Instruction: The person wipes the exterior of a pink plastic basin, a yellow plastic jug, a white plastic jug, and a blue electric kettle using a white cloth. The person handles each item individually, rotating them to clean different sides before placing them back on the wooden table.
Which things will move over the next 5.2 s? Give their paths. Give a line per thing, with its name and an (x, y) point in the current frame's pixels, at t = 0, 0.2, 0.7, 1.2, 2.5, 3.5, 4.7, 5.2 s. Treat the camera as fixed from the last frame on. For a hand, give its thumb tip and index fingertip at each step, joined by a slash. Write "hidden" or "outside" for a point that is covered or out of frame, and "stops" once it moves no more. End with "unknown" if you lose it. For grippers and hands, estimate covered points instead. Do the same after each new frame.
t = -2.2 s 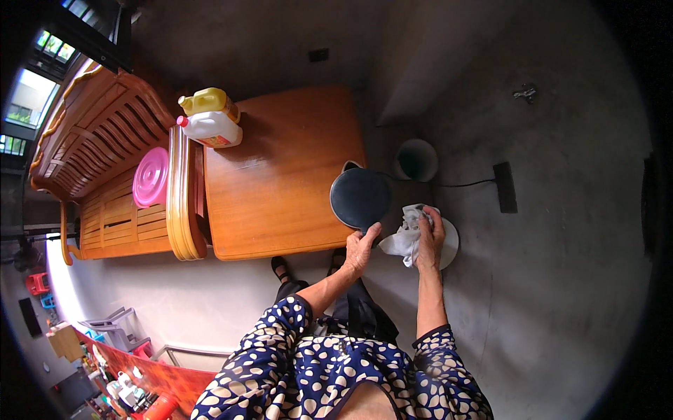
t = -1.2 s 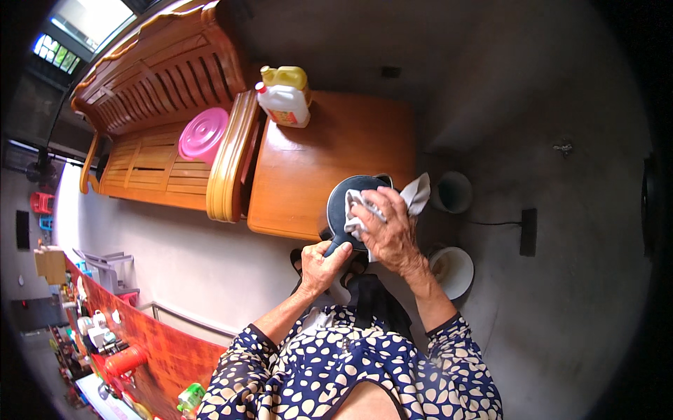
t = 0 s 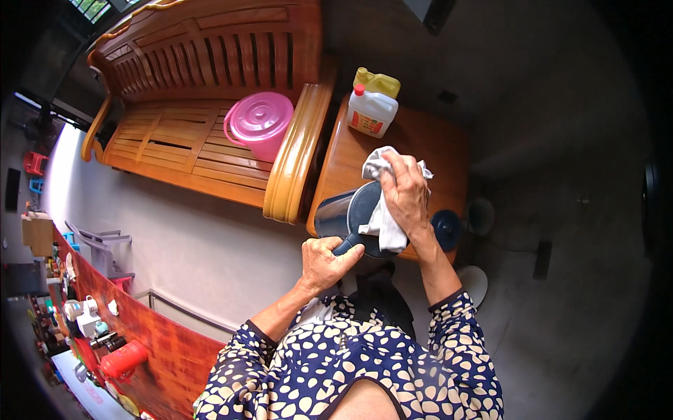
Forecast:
blue electric kettle: (350, 215) (331, 213) (331, 185) (328, 181) (270, 182) (262, 184) (281, 192) (287, 191)
white cloth: (385, 199) (366, 184) (344, 197) (372, 176) (299, 174) (270, 176) (279, 172) (277, 161)
left hand: (357, 246)/(345, 255) (348, 236)/(331, 251) (333, 225)/(327, 244) (323, 215)/(325, 236) (292, 207)/(280, 217) (293, 212)/(282, 214) (291, 226)/(270, 232) (295, 233)/(272, 236)
right hand: (381, 174)/(385, 154) (359, 224)/(354, 192) (346, 226)/(344, 202) (382, 179)/(375, 162) (306, 198)/(292, 183) (278, 197)/(266, 185) (288, 177)/(275, 175) (279, 165)/(275, 164)

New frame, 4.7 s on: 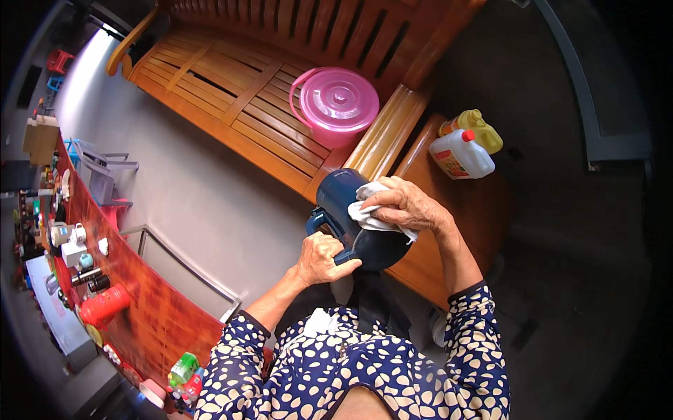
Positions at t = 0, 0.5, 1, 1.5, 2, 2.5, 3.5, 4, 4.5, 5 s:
blue electric kettle: (357, 220) (364, 221) (370, 237) (369, 226) (361, 228) (350, 222) (362, 227) (369, 242) (368, 241) (362, 214)
white cloth: (370, 206) (356, 173) (344, 199) (372, 176) (367, 191) (366, 179) (365, 175) (350, 219) (338, 186) (357, 234)
left hand: (358, 262)/(332, 261) (360, 271)/(334, 266) (373, 281)/(346, 273) (367, 278)/(341, 270) (347, 281)/(325, 272) (332, 274)/(311, 266) (351, 283)/(325, 274) (360, 291)/(340, 276) stops
right hand: (379, 217)/(364, 207) (358, 180)/(351, 174) (349, 217)/(340, 214) (372, 185)/(367, 173) (374, 207)/(361, 195) (365, 187)/(361, 178) (366, 189)/(356, 179) (366, 234)/(357, 231) (345, 203)/(339, 201) (374, 258)/(362, 259)

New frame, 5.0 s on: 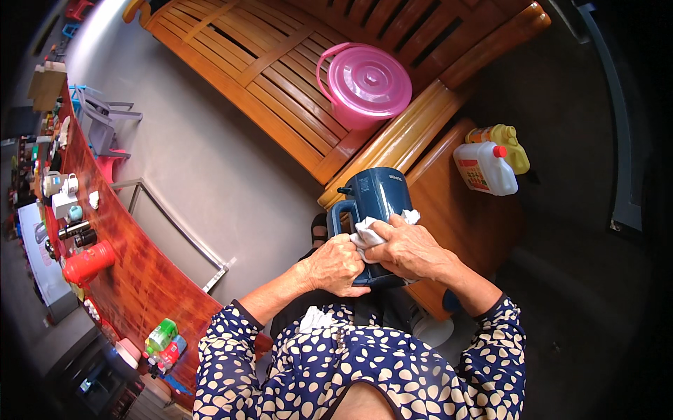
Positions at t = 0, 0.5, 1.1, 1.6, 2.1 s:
blue electric kettle: (379, 210) (380, 242) (365, 221) (357, 214) (328, 199)
white cloth: (371, 232) (368, 199) (391, 214) (379, 170) (376, 176)
left hand: (366, 290)/(346, 271) (365, 292)/(344, 274) (348, 279)/(326, 265) (333, 254)/(326, 239) (302, 229)/(300, 246)
right hand: (385, 261)/(373, 259) (375, 221)/(364, 214) (399, 236)/(386, 225) (376, 179)/(372, 168) (372, 187)/(369, 171)

